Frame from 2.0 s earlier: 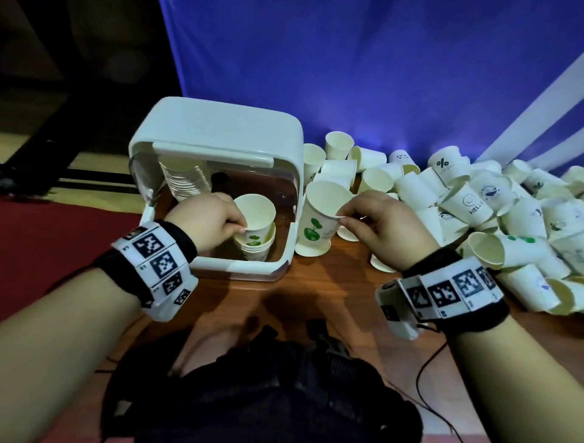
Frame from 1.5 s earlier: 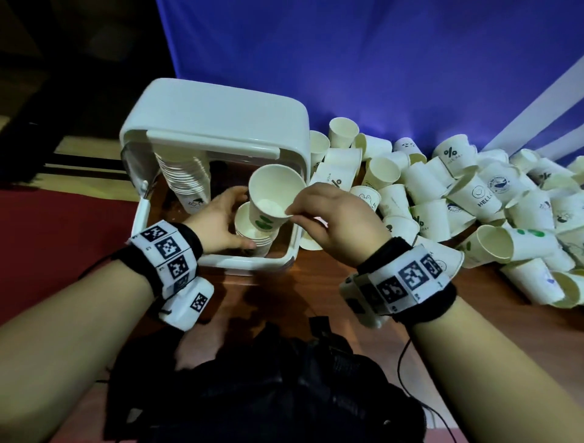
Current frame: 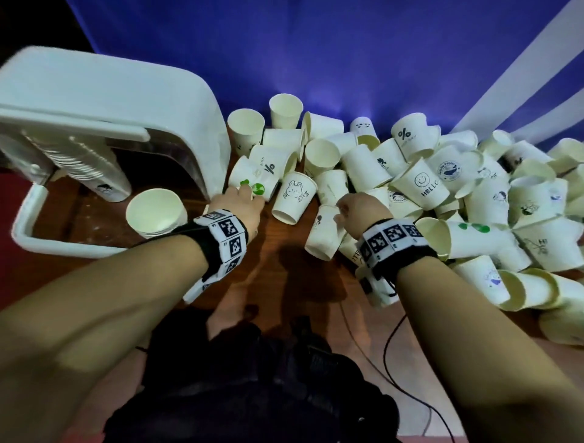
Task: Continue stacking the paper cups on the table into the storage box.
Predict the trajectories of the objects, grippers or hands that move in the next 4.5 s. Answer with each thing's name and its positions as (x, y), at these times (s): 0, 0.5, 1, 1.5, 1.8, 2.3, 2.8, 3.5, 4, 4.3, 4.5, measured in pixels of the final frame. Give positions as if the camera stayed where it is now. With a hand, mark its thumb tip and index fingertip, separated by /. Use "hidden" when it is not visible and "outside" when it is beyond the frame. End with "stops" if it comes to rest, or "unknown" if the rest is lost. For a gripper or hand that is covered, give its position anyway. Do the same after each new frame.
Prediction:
paper cup with small dark print: hidden (256, 214) (130, 180) (166, 206) hidden hidden hidden hidden hidden hidden hidden
paper cup with cartoon girl: (326, 232) (324, 230) (246, 210) (184, 199) (142, 180) (144, 202) hidden hidden hidden hidden hidden
paper cup with smiley face: (352, 249) (352, 249) (352, 249) (352, 249) (352, 249) (352, 249) (363, 256) (376, 264) (311, 242) (227, 205) (126, 170)
paper cup with green leaf print: (433, 237) (433, 237) (433, 237) (433, 237) (433, 237) (433, 237) (433, 237) (420, 238) (374, 242) (316, 221) (264, 201)
left hand: (253, 228)/(253, 202) (238, 186)/(252, 178) (88, 167)/(104, 151) (135, 196)/(148, 183) (157, 228)/(150, 173) (155, 237)/(154, 186) (165, 234)/(178, 182) (368, 279)/(381, 238) (314, 270)/(304, 214) (238, 240)/(230, 157) (151, 205)/(112, 127)
right hand: (337, 212)/(340, 204) (340, 210)/(339, 212) (270, 195)/(270, 193) (211, 190)/(217, 186) (167, 182)/(175, 180) (154, 214)/(154, 210) (239, 227)/(237, 216) (427, 247)/(422, 245) (391, 238)/(390, 233) (332, 220)/(333, 213) (275, 199)/(279, 195)

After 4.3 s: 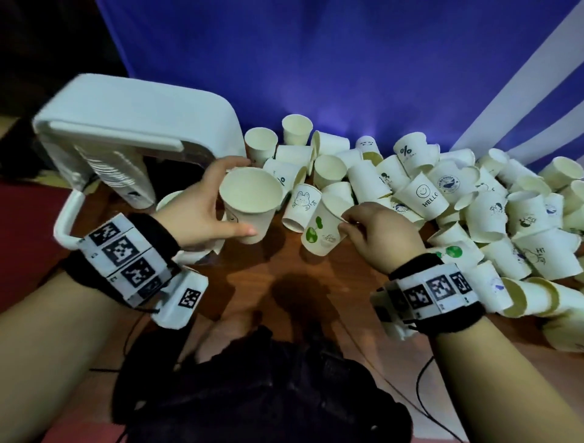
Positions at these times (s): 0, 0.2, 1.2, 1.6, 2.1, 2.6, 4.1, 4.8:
paper cup with smiley face: (249, 204) (165, 173) (185, 212) hidden hidden hidden hidden hidden
paper cup with green leaf print: (325, 225) (268, 203) (146, 158) (158, 201) hidden hidden hidden hidden
paper cup with percent sign: (375, 218) (375, 218) (375, 218) (375, 218) (375, 218) (375, 218) (159, 183) (182, 203)
paper cup with green globe print: (454, 254) (454, 254) (454, 254) (454, 254) (454, 254) (433, 264) (287, 216) (250, 208)
left hand: (259, 234)/(253, 164) (183, 204)/(158, 137) (185, 234)/(180, 183) (186, 238)/(182, 189) (177, 233)/(181, 183) (347, 247)/(350, 230) (144, 182)/(144, 175) (171, 222)/(173, 217)
right hand: (339, 222)/(340, 217) (290, 201)/(293, 199) (194, 162)/(206, 165) (192, 215)/(186, 212) (210, 231)/(206, 215) (439, 258)/(436, 251) (267, 227)/(287, 177) (221, 220)/(248, 171)

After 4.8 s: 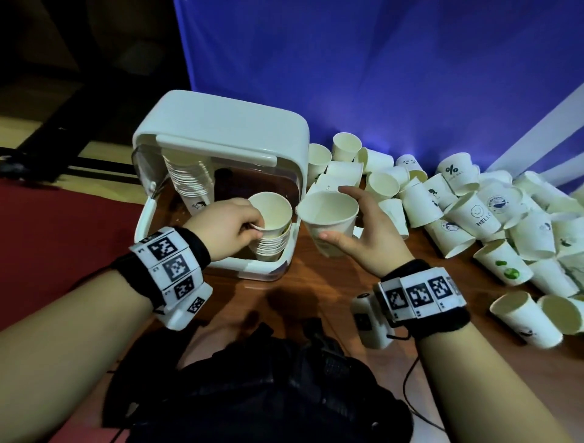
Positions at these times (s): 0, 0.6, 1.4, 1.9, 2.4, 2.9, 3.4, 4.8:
paper cup with green globe print: (328, 221) (261, 188) (265, 223) hidden hidden hidden hidden hidden
paper cup with rabbit drawing: (358, 218) (358, 218) (358, 218) (358, 218) (363, 229) (379, 197) (273, 201) hidden
paper cup with green print and lettering: (394, 217) (394, 217) (394, 217) (391, 221) (389, 234) (402, 211) (356, 212) (269, 213)
left hand: (261, 232)/(259, 228) (275, 247)/(259, 204) (255, 248)/(249, 196) (369, 214)/(364, 193) (373, 211)/(368, 209) (382, 200)/(361, 204) (264, 209)/(260, 209) (274, 236)/(261, 179)
right hand: (319, 232)/(339, 186) (265, 212)/(283, 167) (269, 249)/(282, 196) (398, 213)/(398, 198) (400, 210)/(398, 211) (431, 208)/(427, 211) (386, 216)/(380, 215) (296, 226)/(287, 220)

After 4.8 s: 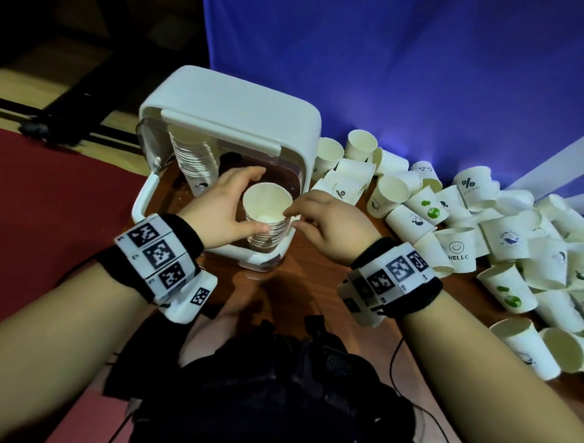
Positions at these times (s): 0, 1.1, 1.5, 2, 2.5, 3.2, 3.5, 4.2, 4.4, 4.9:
paper cup with cartoon girl: (410, 224) (426, 228) (412, 216) (257, 168) (268, 184) hidden hidden hidden hidden hidden
white paper cup with faint print: (434, 255) (503, 263) (503, 255) (374, 217) (343, 186) (284, 176) (264, 179) hidden hidden hidden
stack of nested paper cups: (267, 219) (267, 219) (267, 219) (267, 219) (267, 219) (267, 219) (267, 219) (268, 214) (263, 214) (240, 185)
left hand: (268, 227)/(263, 167) (420, 222)/(414, 214) (401, 191)/(403, 186) (234, 135)/(239, 128) (250, 153)/(259, 149) (249, 182)/(260, 175) (253, 215)/(255, 186) (254, 237)/(248, 202) (252, 237)/(242, 201) (234, 204)/(228, 184)
right hand: (291, 221)/(284, 214) (474, 252)/(469, 248) (482, 239)/(479, 231) (376, 195)/(373, 190) (370, 170)/(369, 165) (318, 155)/(310, 150) (297, 156)/(291, 149) (293, 219)/(286, 217) (276, 237)/(276, 232) (237, 209)/(245, 184)

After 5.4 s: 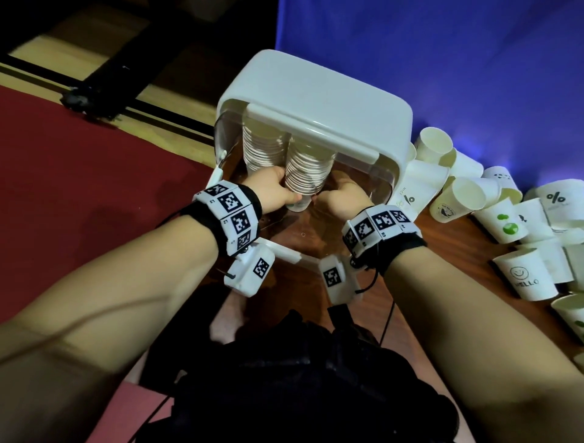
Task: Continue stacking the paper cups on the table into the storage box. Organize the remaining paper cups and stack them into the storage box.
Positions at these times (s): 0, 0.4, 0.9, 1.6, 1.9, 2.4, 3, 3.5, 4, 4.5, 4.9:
paper cup with blue whale logo: outside outside outside outside outside outside (344, 233) (335, 235) (333, 242) hidden hidden
paper cup with blue whale logo: outside outside outside (557, 370) (552, 353) (520, 284) (402, 218) (361, 211) (331, 206) (322, 226) hidden
left hand: (307, 201)/(301, 185) (302, 217)/(298, 198) (479, 315)/(476, 300) outside outside outside (329, 237)/(324, 233) (328, 257)/(335, 204) (335, 255)/(338, 211) (327, 252)/(336, 207) (388, 239)/(391, 201)
right hand: (311, 196)/(324, 172) (330, 214)/(328, 200) (565, 348)/(548, 331) outside outside outside (486, 261)/(483, 254) (416, 238)/(408, 237) (377, 240)/(371, 238) (353, 250)/(337, 243) (414, 244)/(402, 234)

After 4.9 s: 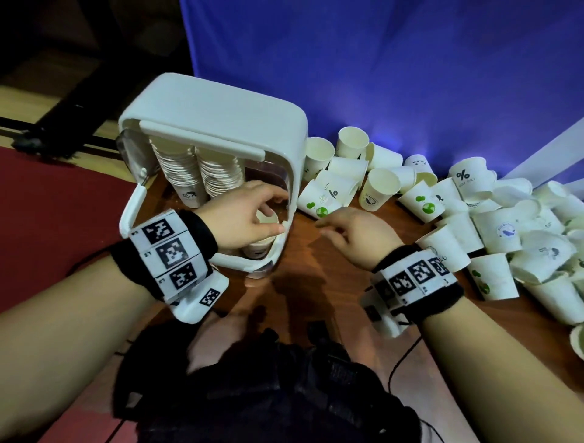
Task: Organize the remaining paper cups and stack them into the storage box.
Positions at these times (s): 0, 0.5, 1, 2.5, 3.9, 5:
paper cup with green leaf print: (318, 201) (326, 200) (352, 206) (261, 226) hidden hidden
paper cup with round whale logo: (378, 189) (378, 188) (387, 193) (314, 203) hidden hidden
smiley HELLO paper cup: (443, 248) (443, 248) (443, 248) (443, 248) (443, 248) (421, 232)
white printed paper cup: hidden hidden hidden (490, 282) (490, 282) (510, 246)
left hand: (286, 226)/(290, 192) (337, 212)/(320, 189) (355, 192)/(353, 195) (257, 242)/(258, 223) (309, 247)/(313, 204) (421, 225)/(423, 228)
right hand: (320, 229)/(313, 222) (396, 196)/(390, 185) (403, 193)/(402, 194) (330, 223)/(329, 219) (342, 250)/(334, 241) (490, 243)/(480, 239)

